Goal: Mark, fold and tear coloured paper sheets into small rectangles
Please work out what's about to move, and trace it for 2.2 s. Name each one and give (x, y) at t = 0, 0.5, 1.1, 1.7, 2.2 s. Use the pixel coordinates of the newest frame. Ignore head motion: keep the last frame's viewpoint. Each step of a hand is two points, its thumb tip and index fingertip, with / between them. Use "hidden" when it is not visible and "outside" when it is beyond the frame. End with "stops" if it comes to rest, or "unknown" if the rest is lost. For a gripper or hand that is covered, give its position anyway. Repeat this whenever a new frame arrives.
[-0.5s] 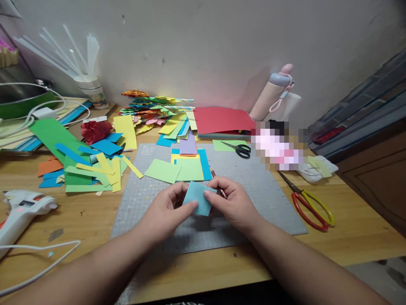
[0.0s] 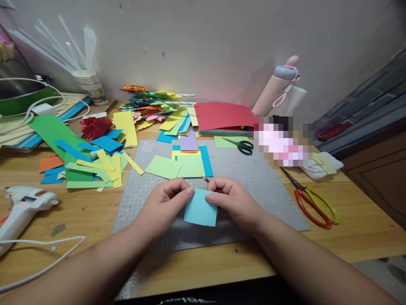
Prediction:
light blue paper square: (201, 208) (202, 205) (199, 230) (206, 193) (201, 215)
red pencil: (209, 183) (210, 181) (208, 189) (225, 169) (211, 183)
left hand: (195, 189)/(186, 202) (195, 192)/(190, 199) (195, 214)/(189, 220) (192, 188)/(191, 185) (198, 205)/(195, 213)
right hand: (204, 195)/(213, 200) (206, 194)/(214, 202) (201, 212)/(208, 219) (218, 180)/(224, 187) (207, 205)/(205, 212)

